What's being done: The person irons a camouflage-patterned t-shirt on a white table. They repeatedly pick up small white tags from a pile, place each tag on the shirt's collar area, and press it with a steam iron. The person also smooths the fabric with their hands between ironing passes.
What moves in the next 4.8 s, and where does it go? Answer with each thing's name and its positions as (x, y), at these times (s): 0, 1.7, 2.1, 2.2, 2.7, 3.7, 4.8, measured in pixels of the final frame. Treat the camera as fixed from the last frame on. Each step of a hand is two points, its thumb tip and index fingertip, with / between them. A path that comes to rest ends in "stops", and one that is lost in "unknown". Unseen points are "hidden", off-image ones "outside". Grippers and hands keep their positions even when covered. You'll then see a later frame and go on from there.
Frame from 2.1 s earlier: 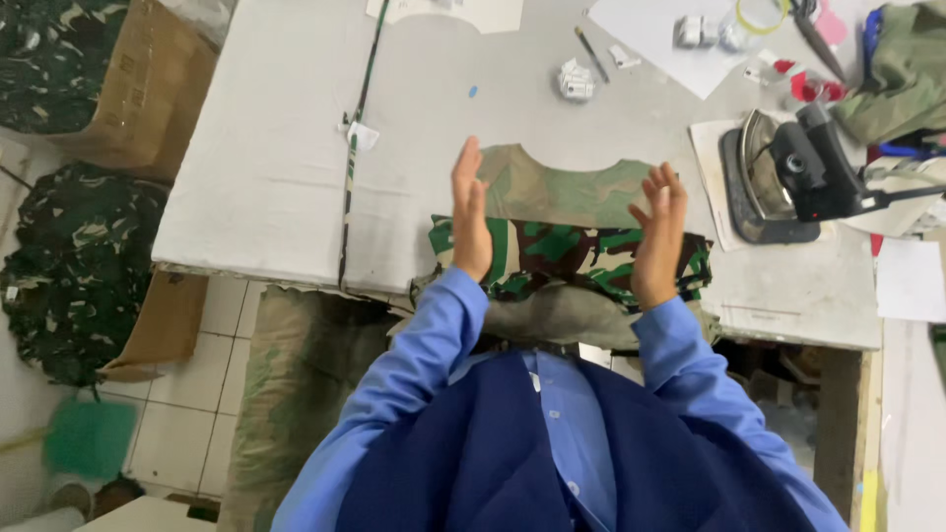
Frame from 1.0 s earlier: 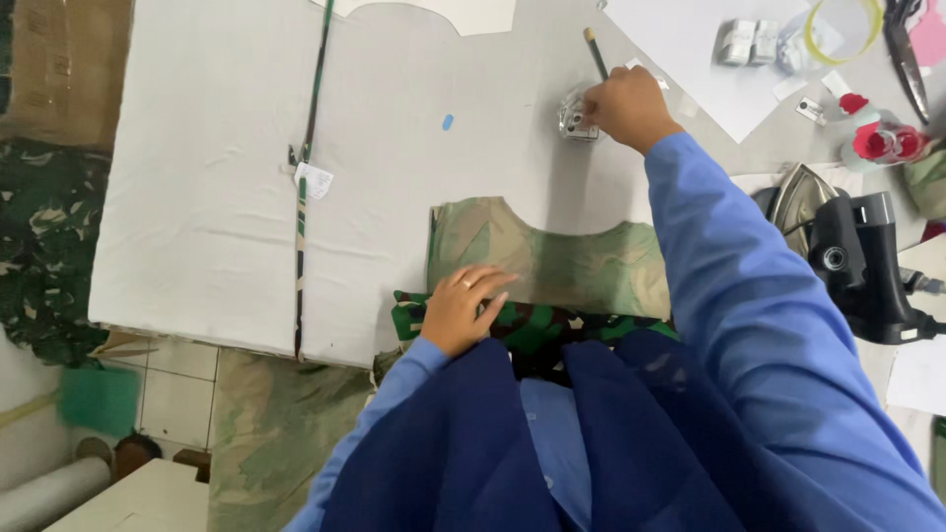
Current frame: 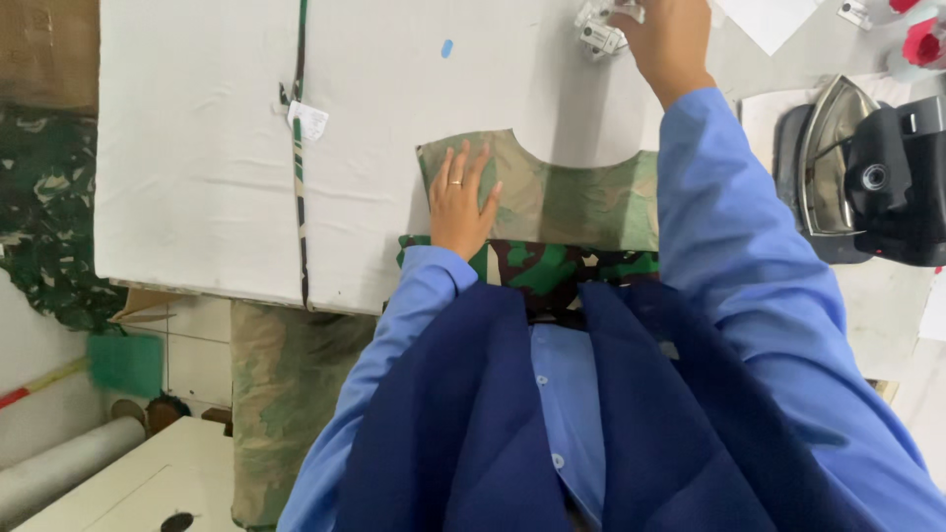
black and steel steam iron: (872, 170) (872, 170) (862, 177) (861, 177) (624, 193) (885, 201) (885, 201)
left hand: (498, 185)/(486, 147) (555, 203)/(505, 132) (484, 167)/(434, 124) (454, 160)/(405, 127) (395, 128)/(360, 103) (496, 215)/(490, 191) (542, 283)/(549, 269)
right hand: (612, 16)/outside (578, 205)/(615, 201) (882, 115)/(872, 124) (886, 111)/(873, 137) (567, 224)/(583, 176) (662, 230)/(693, 205) (593, 285)/(591, 271)

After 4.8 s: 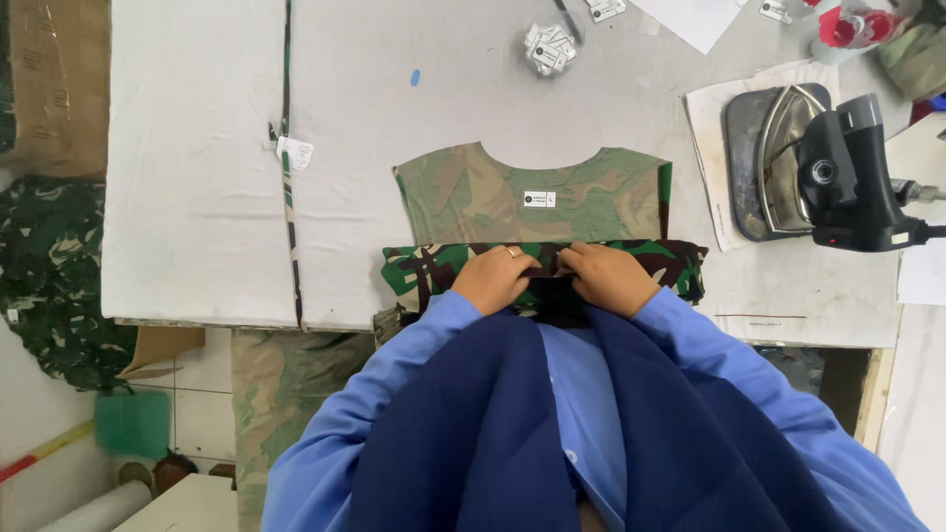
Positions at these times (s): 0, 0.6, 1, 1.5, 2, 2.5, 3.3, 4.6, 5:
black and steel steam iron: (831, 167) (831, 167) (831, 167) (831, 167) (831, 167) (831, 167) (831, 167) (799, 181) (808, 183)
small white tag: hidden hidden hidden hidden (549, 46) (530, 200) stops
camouflage shirt panel: (544, 263) (549, 259) (541, 198) (531, 197) stops
left hand: (526, 280)/(532, 267) (470, 259)/(473, 254) (464, 158)/(450, 151) (470, 153)/(467, 130) (495, 205)/(490, 176) (510, 199)/(455, 152) (503, 188)/(442, 140) (413, 212)/(408, 194) (546, 270)/(537, 255)
right hand: (576, 280)/(572, 266) (640, 260)/(632, 242) (612, 163)/(625, 154) (608, 82)/(617, 66) (555, 63)/(557, 51) (543, 202)/(573, 191) (651, 157)/(693, 132) (789, 128)/(834, 130) (555, 268)/(559, 263)

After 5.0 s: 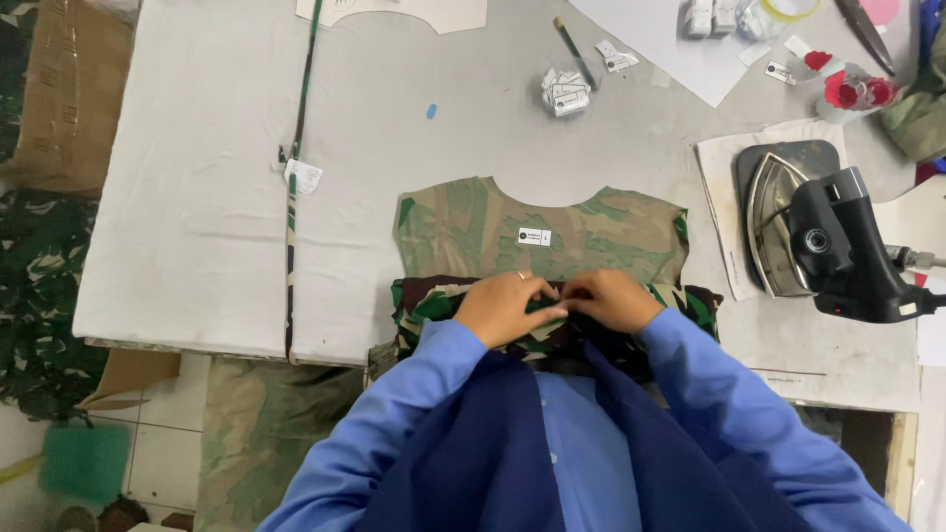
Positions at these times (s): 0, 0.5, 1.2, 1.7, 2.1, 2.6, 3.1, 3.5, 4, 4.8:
black and steel steam iron: (820, 239) (820, 239) (820, 239) (820, 239) (820, 239) (820, 239) (820, 239) (820, 239) (820, 239) (522, 232)
small white tag: hidden hidden hidden hidden (580, 65) (539, 236) (533, 234) stops
camouflage shirt panel: (553, 301) (545, 258) (534, 237) stops
left hand: (556, 309)/(546, 293) (444, 237)/(451, 231) (458, 186)/(443, 172) (467, 218)/(460, 191) (492, 248)/(492, 222) (498, 232)/(454, 192) (516, 236)/(462, 183) (517, 236)/(466, 185) (519, 230)/(469, 181) (403, 166)/(392, 147)
right hand: (562, 308)/(566, 304) (643, 250)/(636, 241) (617, 161)/(630, 150) (578, 94)/(577, 86) (596, 83)/(594, 73) (558, 243)/(579, 230) (546, 243)/(576, 226) (546, 241)/(576, 225) (551, 235)/(581, 219) (484, 263)/(498, 222)

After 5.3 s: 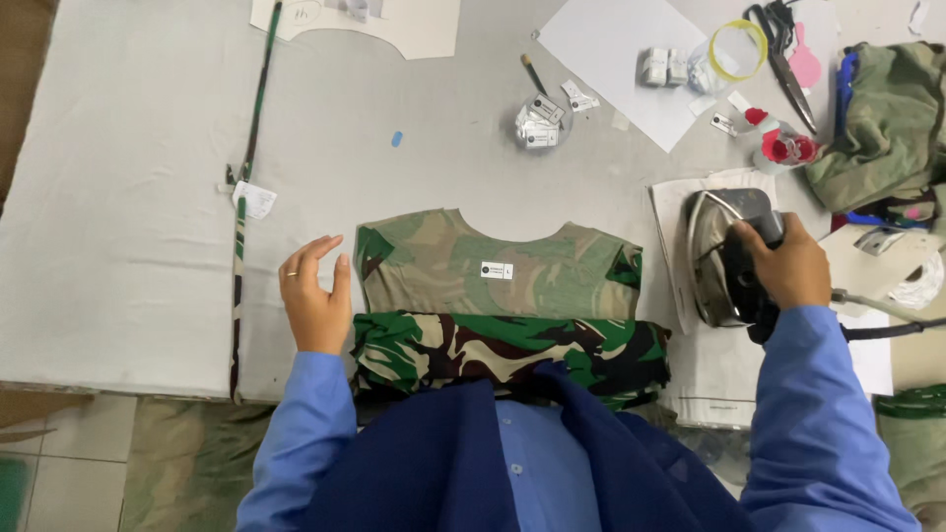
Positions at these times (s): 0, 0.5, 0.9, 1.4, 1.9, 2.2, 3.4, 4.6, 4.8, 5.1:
black and steel steam iron: (742, 263) (759, 281) stops
camouflage shirt panel: hidden (508, 339) (506, 337) (483, 322) (502, 279) stops
left hand: (344, 259)/(342, 243) (505, 336)/(502, 323) (452, 335)/(452, 338) (452, 315)/(436, 298) (437, 232)/(419, 226) (419, 230)/(406, 226) (459, 263)/(422, 218) (484, 269)/(420, 218) stops
right hand: (728, 227)/(762, 235) (514, 360)/(518, 342) (570, 348)/(566, 334) (522, 327)/(513, 304) (586, 242)/(596, 237) (586, 236)/(590, 232) (515, 268)/(516, 256) (508, 269)/(537, 261) stops

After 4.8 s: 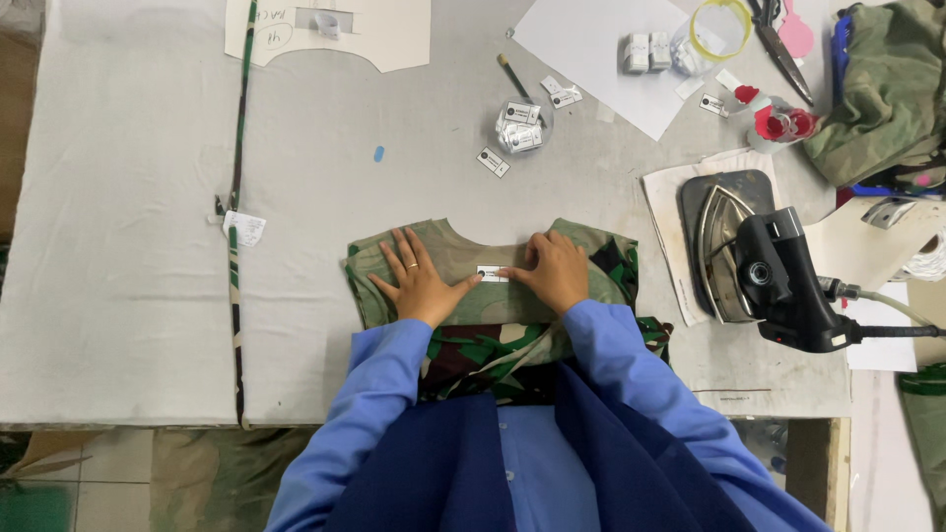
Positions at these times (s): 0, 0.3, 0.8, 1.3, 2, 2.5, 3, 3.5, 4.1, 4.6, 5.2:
black and steel steam iron: (761, 267) (761, 267) (761, 267) (597, 257) (736, 255) (751, 279) stops
camouflage shirt panel: hidden hidden hidden hidden (507, 344) (510, 344) (527, 362) (511, 331) (492, 285) stops
left hand: (476, 278)/(409, 231) (476, 278)/(410, 231) (439, 259)/(385, 221) (343, 245)/(331, 225) (499, 364)/(488, 336) (490, 349)/(487, 343) (497, 379)/(465, 371) (408, 326)/(413, 314) (411, 242)/(398, 237) (433, 267)/(405, 228) (446, 272)/(421, 228)
right hand: (504, 275)/(531, 263) (505, 275)/(532, 263) (640, 226)/(680, 205) (560, 260)/(567, 223) (713, 225)/(746, 215) (542, 355)/(538, 331) (593, 372)/(602, 355) (610, 331)/(602, 311) (576, 224)/(578, 222) (491, 172)/(499, 167) (501, 186)/(507, 182)

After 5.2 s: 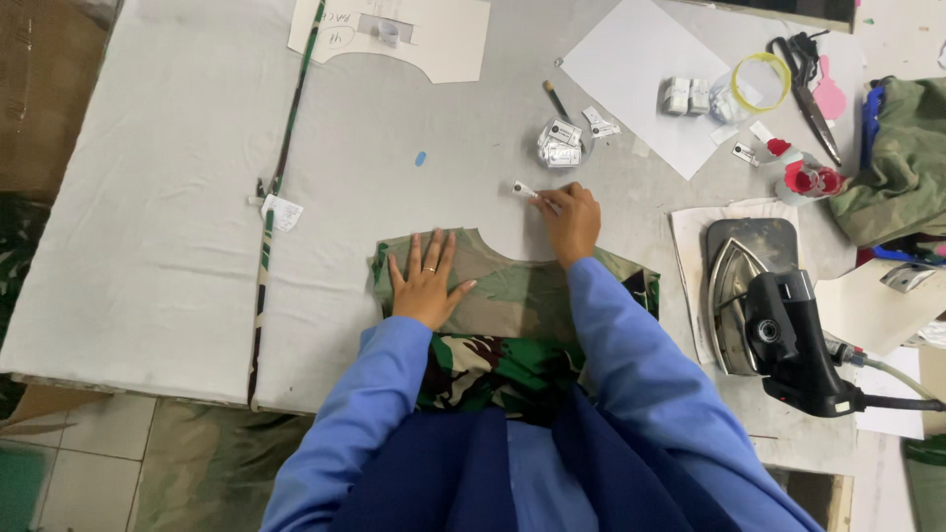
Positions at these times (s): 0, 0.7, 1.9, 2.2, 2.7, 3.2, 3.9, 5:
black and steel steam iron: (772, 322) (772, 322) (664, 291) (505, 299) (773, 314) (786, 327) stops
small white tag: (526, 191) (518, 291) (518, 294) (518, 294) (518, 294) (518, 294) hidden hidden
camouflage shirt panel: hidden hidden hidden hidden hidden (570, 340) (520, 307) (512, 302)
left hand: (472, 282)/(452, 237) (502, 295)/(442, 238) (422, 258)/(407, 234) (403, 249)/(396, 229) (430, 283)/(434, 273) (559, 364)/(556, 333) (453, 254)/(442, 253) (464, 274)/(458, 239)
right hand: (534, 207)/(540, 203) (529, 297)/(560, 285) (635, 282)/(654, 258) (463, 325)/(459, 287) (775, 270)/(799, 275) (611, 306)/(617, 300) (589, 278)/(601, 271) (563, 154)/(568, 148)

